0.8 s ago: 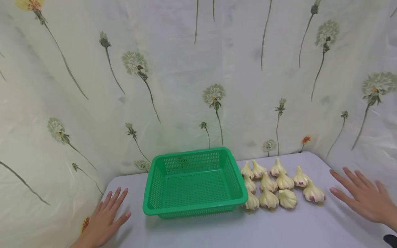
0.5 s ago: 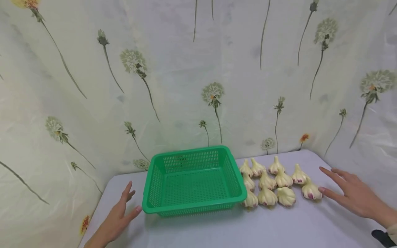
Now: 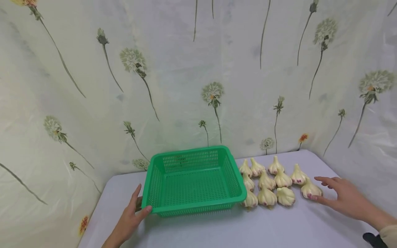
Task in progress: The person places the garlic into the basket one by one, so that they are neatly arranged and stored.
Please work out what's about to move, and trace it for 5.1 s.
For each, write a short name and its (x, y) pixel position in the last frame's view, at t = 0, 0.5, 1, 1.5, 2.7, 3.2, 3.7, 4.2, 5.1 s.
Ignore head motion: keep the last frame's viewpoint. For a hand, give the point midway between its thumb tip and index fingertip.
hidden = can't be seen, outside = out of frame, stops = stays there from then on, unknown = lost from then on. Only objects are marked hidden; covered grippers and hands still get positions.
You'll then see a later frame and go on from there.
white garlic bulb: (311, 191) (311, 190) (311, 190) (311, 175) (253, 151) (242, 149) (226, 147) (209, 147) (190, 154)
right hand: (316, 186) (316, 190) (315, 188) (314, 176) (259, 151) (248, 151) (232, 148) (216, 147) (196, 154)

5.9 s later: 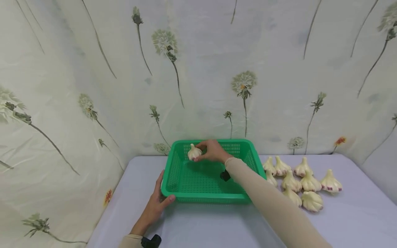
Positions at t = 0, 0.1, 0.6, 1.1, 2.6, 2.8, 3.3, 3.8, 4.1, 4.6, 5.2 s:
white garlic bulb: (195, 154) (193, 154) (189, 159) stops
right hand: (202, 153) (202, 153) (198, 157) (198, 160) (198, 155) (204, 149) (240, 143) (286, 161) (306, 176) (315, 200) (312, 202)

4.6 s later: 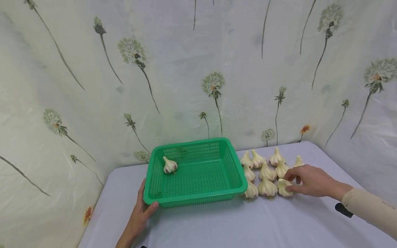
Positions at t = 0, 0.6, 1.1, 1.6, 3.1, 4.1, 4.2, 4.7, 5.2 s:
white garlic bulb: (285, 188) (285, 187) (285, 187) (276, 165) (203, 142) (184, 155) (184, 157) (185, 163) (184, 163)
right hand: (288, 184) (287, 187) (287, 187) (282, 167) (211, 142) (192, 155) (192, 157) (194, 163) (192, 163)

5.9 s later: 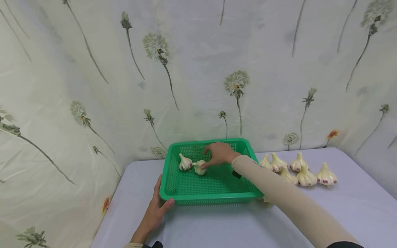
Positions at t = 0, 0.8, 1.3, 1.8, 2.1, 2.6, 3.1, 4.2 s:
white garlic bulb: (288, 195) (288, 195) (288, 195) (288, 195) (288, 195) (286, 197) (286, 197) (266, 152)
right hand: (210, 159) (242, 140) (283, 158) (296, 187) (294, 193) (290, 195) (291, 194) (274, 151)

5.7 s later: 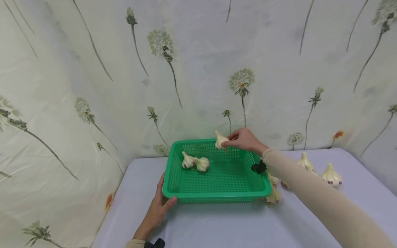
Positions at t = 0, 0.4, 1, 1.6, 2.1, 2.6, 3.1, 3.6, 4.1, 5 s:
white garlic bulb: (221, 142) (217, 150) (218, 155) (215, 160) stops
right hand: (231, 142) (226, 149) (227, 154) (224, 159) (224, 160) (224, 162) (225, 161) (231, 144) (252, 154) (296, 186)

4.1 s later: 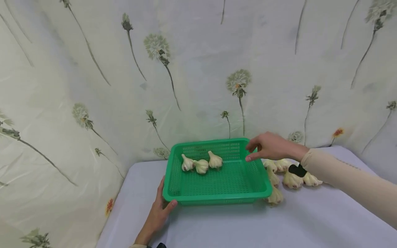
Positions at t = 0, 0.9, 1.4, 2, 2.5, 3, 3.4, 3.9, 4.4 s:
white garlic bulb: (275, 196) (275, 196) (275, 196) (275, 194) (277, 194) (285, 186) (287, 165) (265, 144) (243, 136)
right hand: (251, 155) (297, 185) (284, 194) (277, 192) (281, 194) (288, 185) (292, 166) (269, 144) (250, 136)

